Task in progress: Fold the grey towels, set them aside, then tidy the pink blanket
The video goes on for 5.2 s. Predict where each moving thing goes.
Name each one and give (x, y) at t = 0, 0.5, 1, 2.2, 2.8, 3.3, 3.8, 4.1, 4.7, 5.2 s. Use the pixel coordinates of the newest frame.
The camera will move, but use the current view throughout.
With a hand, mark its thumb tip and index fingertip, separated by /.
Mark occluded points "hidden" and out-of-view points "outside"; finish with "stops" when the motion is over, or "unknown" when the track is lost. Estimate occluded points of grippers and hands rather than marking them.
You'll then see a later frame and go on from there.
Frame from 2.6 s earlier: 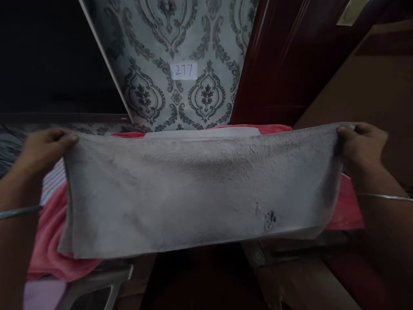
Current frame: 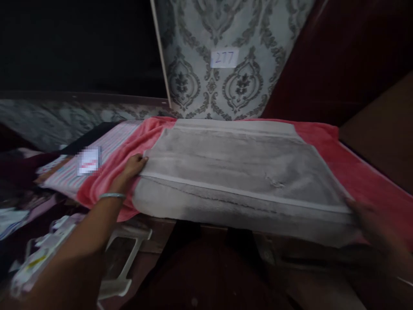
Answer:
small grey embroidered towel: (236, 164) (217, 159) (228, 161) (222, 159) (232, 164) (234, 164) (234, 166) (231, 163) (225, 165) (230, 167)

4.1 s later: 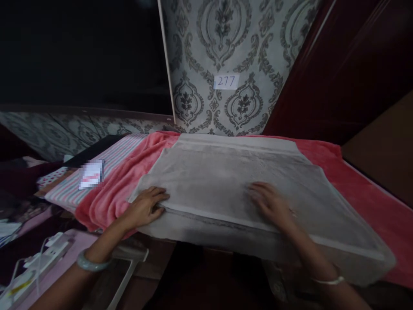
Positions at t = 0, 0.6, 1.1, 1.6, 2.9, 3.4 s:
small grey embroidered towel: (239, 185) (232, 184) (236, 186) (234, 185) (228, 183) (228, 183)
left hand: (161, 206)/(170, 198) (167, 151)/(163, 154) (166, 148)/(166, 150) (162, 155)/(161, 156) (194, 172)/(197, 164) (193, 160)/(189, 153)
right hand: (256, 196)/(249, 189) (177, 216)/(167, 204) (176, 215)/(167, 202) (178, 216)/(169, 204) (203, 183)/(201, 172) (210, 177)/(209, 165)

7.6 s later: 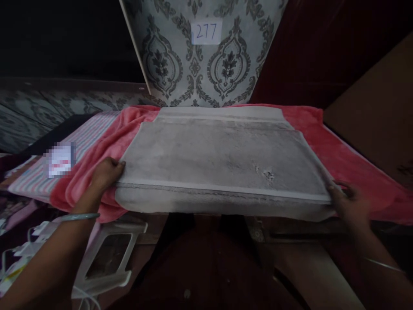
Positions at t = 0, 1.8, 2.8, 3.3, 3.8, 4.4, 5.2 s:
small grey embroidered towel: (223, 159) (216, 158) (207, 155) (207, 155) (213, 154) (220, 153) (216, 156)
left hand: (123, 163)/(118, 167) (130, 146)/(128, 145) (191, 141)/(194, 131) unknown
right hand: (329, 185)/(330, 185) (278, 169)/(277, 160) (205, 150)/(202, 138) (272, 134)/(272, 128) (280, 134)/(281, 130) (215, 165)/(210, 153) (207, 161)/(204, 150)

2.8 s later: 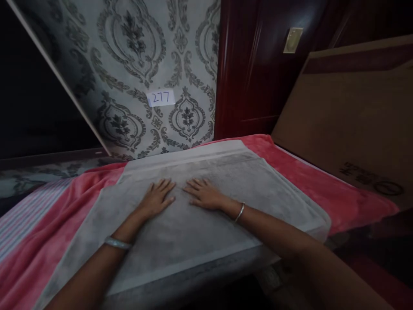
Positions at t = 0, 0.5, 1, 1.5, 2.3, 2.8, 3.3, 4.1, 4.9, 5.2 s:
small grey embroidered towel: (194, 220) (194, 220) (198, 216) (203, 212) (199, 233) (218, 216) (219, 209) (224, 208) stops
right hand: (187, 205)/(181, 191) (246, 166)/(244, 160) (253, 165)/(252, 160) (203, 220)/(194, 206) (192, 221)/(186, 205) (203, 199)/(191, 200) (209, 197)/(201, 183) (219, 192)/(213, 182) (222, 200)/(222, 183) (225, 203)/(221, 192)

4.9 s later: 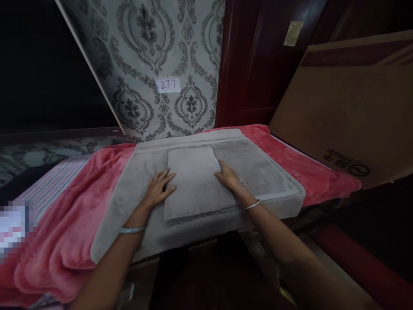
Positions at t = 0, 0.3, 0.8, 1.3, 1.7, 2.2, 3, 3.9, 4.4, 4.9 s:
small grey embroidered towel: (219, 179) (220, 179) (219, 180) (219, 180) (219, 180) (219, 180) (219, 180) (219, 177) (219, 170) (195, 187)
left hand: (175, 187)/(176, 174) (179, 192)/(181, 180) (192, 179)/(196, 172) (202, 163)/(204, 155) (202, 160)/(204, 152) (214, 162)/(215, 154) (190, 151)/(186, 141) (180, 157)/(178, 156) (182, 146)/(178, 143) (145, 167)/(141, 164)
right hand: (216, 174)/(218, 161) (219, 175)/(216, 168) (187, 203)/(182, 189) (187, 203)/(182, 187) (187, 202)/(182, 187) (202, 203)/(197, 186) (203, 202)/(198, 186) (186, 221)/(182, 193) (208, 191)/(193, 175) (161, 224)/(149, 212)

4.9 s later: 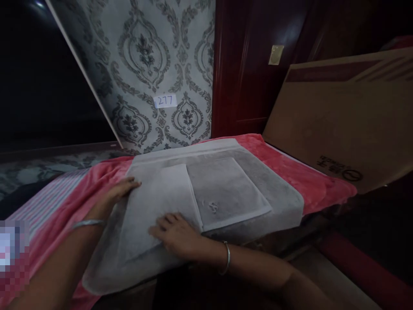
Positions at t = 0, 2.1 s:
small grey embroidered towel: (194, 200) (192, 187)
left hand: (143, 181)/(139, 178) (160, 163)/(168, 167)

